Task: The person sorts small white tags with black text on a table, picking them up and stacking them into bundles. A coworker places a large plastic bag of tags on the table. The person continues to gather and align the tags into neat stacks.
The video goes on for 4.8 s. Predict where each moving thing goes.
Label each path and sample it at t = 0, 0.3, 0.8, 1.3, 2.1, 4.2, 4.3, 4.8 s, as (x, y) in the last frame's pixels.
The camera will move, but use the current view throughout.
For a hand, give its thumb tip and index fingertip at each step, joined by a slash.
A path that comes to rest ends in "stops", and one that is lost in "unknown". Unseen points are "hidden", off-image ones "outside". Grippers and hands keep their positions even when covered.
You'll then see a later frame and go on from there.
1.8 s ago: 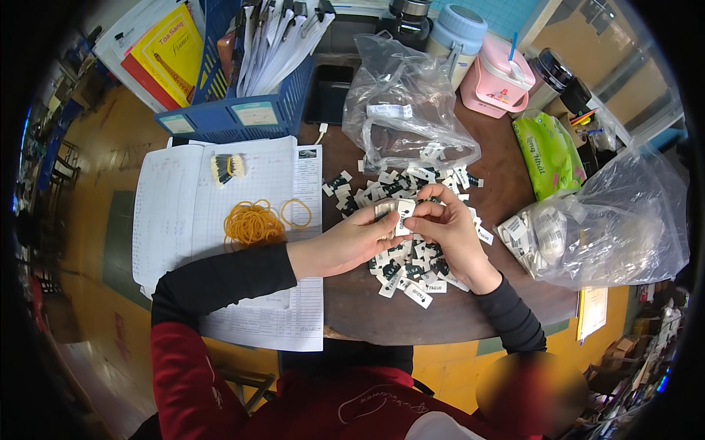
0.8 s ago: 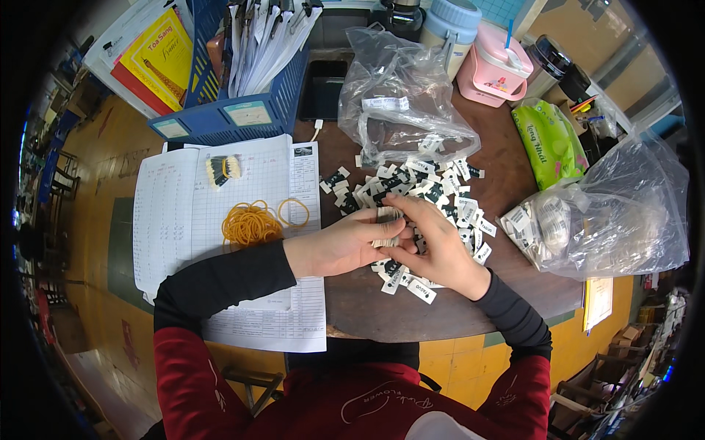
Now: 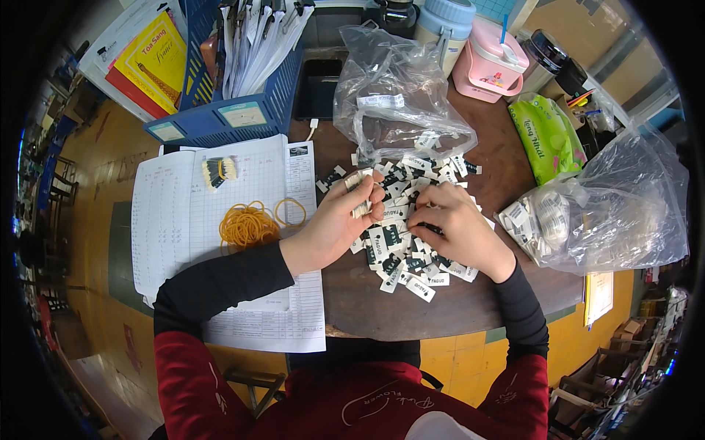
stack of white and black tags: (359, 192) (362, 196) (367, 200) (367, 201) (371, 202) (382, 227) stops
small white tag with black text: hidden hidden hidden (417, 242) (429, 201) (407, 220) (407, 220) (398, 229)
left hand: (368, 176)/(382, 183) (371, 180)/(387, 187) (377, 185)/(392, 193) (378, 187)/(392, 193) (382, 192)/(397, 195) (397, 221)/(411, 219) (397, 221)/(411, 219) (395, 213)/(409, 212)
right hand: (421, 227)/(420, 221) (420, 238)/(424, 226) (425, 258)/(418, 237) (426, 254)/(421, 242) (427, 203)/(424, 191) (405, 234)/(406, 215) stops

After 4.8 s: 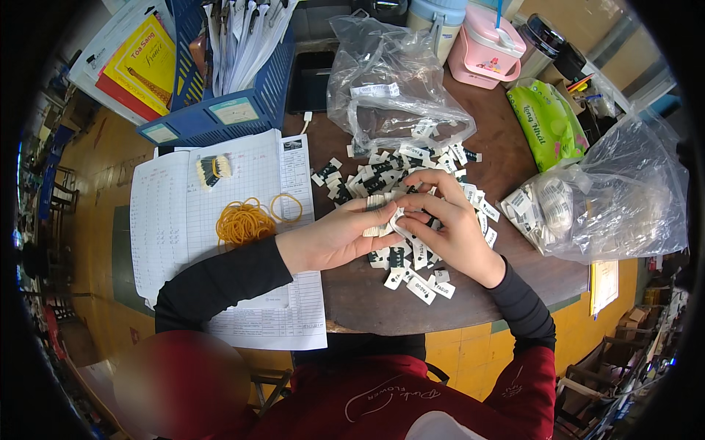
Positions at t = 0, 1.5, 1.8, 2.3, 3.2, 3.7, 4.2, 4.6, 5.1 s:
stack of white and black tags: (380, 213) (385, 218) (387, 224) (376, 206) (364, 192) (379, 209) (380, 214) (375, 205) (383, 216)
small white tag with black text: hidden hidden hidden hidden (410, 199) (416, 198) (406, 215) (418, 192) (402, 211)
left hand: (394, 204)/(409, 202) (396, 208)/(412, 212) (398, 215)/(413, 222) (384, 189)/(407, 196) (366, 170)/(386, 174) (391, 202)/(405, 198) (393, 205)/(407, 199) (389, 196)/(404, 196) (396, 208)/(409, 203)
right hand: (407, 221)/(405, 206) (398, 242)/(399, 177) (390, 252)/(388, 188) (431, 199)/(434, 168) (419, 207)/(421, 194) (422, 200)/(425, 189) (404, 227)/(398, 192) (416, 211)/(423, 184) (400, 227)/(412, 200)

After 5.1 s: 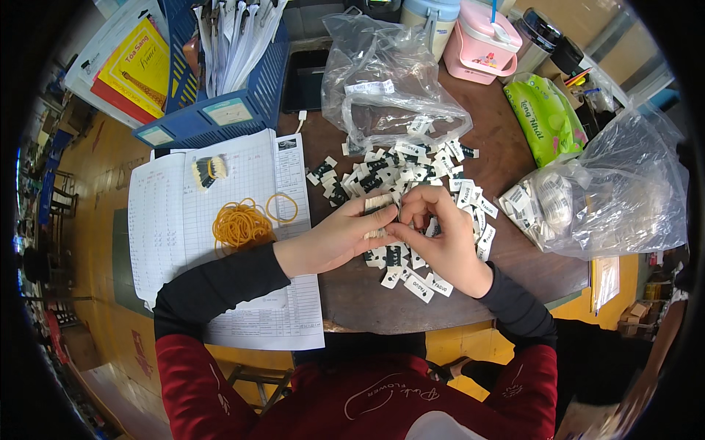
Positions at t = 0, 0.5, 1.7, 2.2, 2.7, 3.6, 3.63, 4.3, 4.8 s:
stack of white and black tags: (379, 214) (375, 218) (377, 213) (376, 212) (377, 214) (374, 208) (373, 208) (378, 208) (370, 201)
small white tag with black text: hidden hidden (456, 150) (420, 184) (401, 219) hidden hidden hidden hidden
small white tag with black text: hidden hidden hidden hidden hidden (416, 190) (416, 189) (399, 210) hidden
left hand: (391, 207)/(405, 201) (390, 200)/(403, 213) (389, 203)/(406, 206) (387, 199)/(404, 205) (390, 204)/(408, 203) (382, 194)/(402, 196) (382, 193)/(402, 195) (391, 207)/(406, 198) (379, 192)/(396, 190)
right hand: (396, 226)/(407, 198) (410, 210)/(407, 186) (456, 172)/(459, 153) (425, 185)/(427, 170) (417, 216)/(411, 209) (430, 184)/(426, 174) (432, 183)/(428, 173) (404, 211)/(412, 205) (423, 247)/(427, 232)

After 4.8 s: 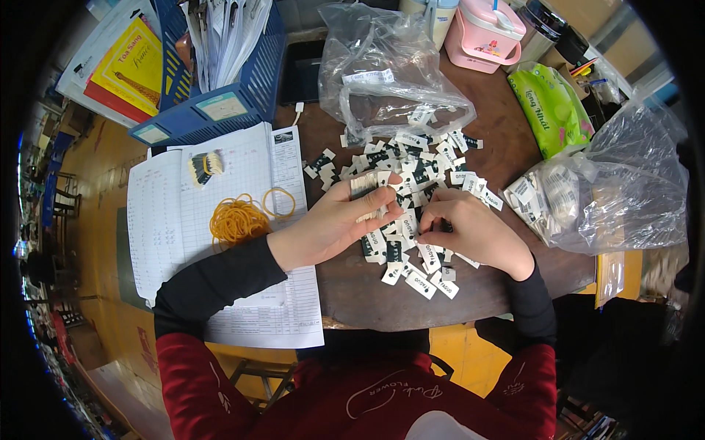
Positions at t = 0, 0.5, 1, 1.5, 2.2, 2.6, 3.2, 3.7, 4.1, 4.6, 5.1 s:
stack of white and black tags: (370, 195) (372, 199) (383, 223) (358, 182) (382, 215) (380, 213) (359, 182) (359, 182) (375, 207) stops
small white tag with black text: (423, 244) (420, 247) (404, 216) hidden hidden hidden hidden hidden hidden hidden hidden
small white tag with black text: hidden hidden hidden (405, 223) (402, 206) hidden hidden hidden hidden hidden hidden
small white tag with black text: hidden hidden hidden hidden hidden hidden (405, 189) (431, 167) (406, 206) (399, 202) hidden
left hand: (379, 185)/(397, 182) (387, 195)/(405, 188) (399, 221)/(413, 214) (364, 166)/(383, 162) (395, 209)/(412, 203) (390, 202)/(407, 201) (362, 165)/(382, 162) (366, 168)/(383, 162) (389, 195)/(404, 190) (391, 198)/(408, 196) (392, 207)/(405, 205)
right hand: (426, 242)/(430, 226) (427, 246)/(434, 236) (411, 210)/(415, 202) (412, 221)/(424, 212) (403, 221)/(404, 182) (399, 235)/(398, 175) (406, 199)/(413, 184) (441, 171)/(441, 162) (409, 203)/(403, 199) (400, 228)/(397, 168) (393, 240)/(388, 178)

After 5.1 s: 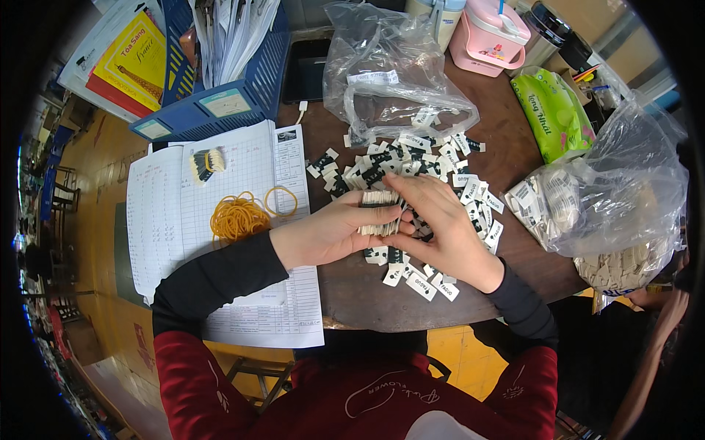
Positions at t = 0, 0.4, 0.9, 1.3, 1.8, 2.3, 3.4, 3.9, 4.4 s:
stack of white and black tags: (380, 212) (382, 211) (385, 205) (387, 204) (381, 199) (365, 181) (376, 200) (377, 204) (380, 208)
small white tag with black text: hidden hidden hidden hidden hidden hidden (406, 193) (406, 208) (401, 196)
left hand: (395, 208)/(407, 206) (399, 210)/(413, 201) (402, 205)/(416, 196) (403, 202)/(418, 196) (397, 192)/(412, 188) (367, 162)/(389, 162) (388, 189)/(405, 185) (390, 194)/(407, 194) (394, 202)/(409, 197)
right hand: (395, 241)/(392, 179) (434, 165)/(444, 136) unknown

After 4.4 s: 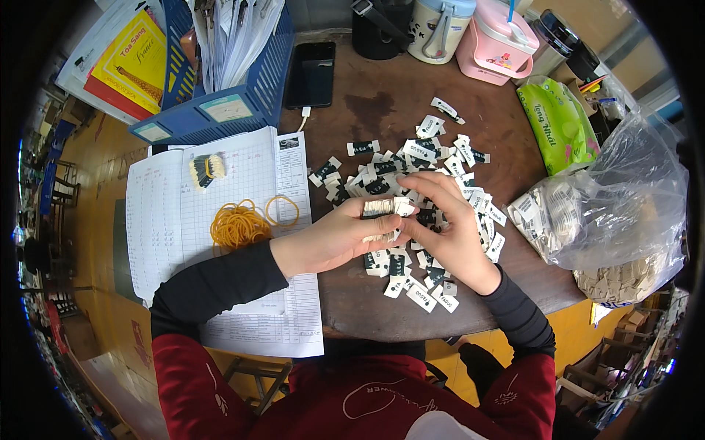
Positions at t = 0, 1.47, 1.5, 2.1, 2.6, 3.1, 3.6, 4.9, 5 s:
stack of white and black tags: (382, 219) (357, 201) (355, 199) (343, 139) (369, 174) (373, 190) (360, 186) hidden hidden
left hand: (397, 214)/(412, 208) (362, 202)/(379, 194) (361, 194)/(378, 187) (346, 140)/(370, 116) (387, 173)/(400, 157) (390, 190)/(403, 176) (371, 180)/(383, 169) unknown
right hand: (405, 226)/(400, 182) (415, 420)/(370, 378) outside/(360, 421) unknown

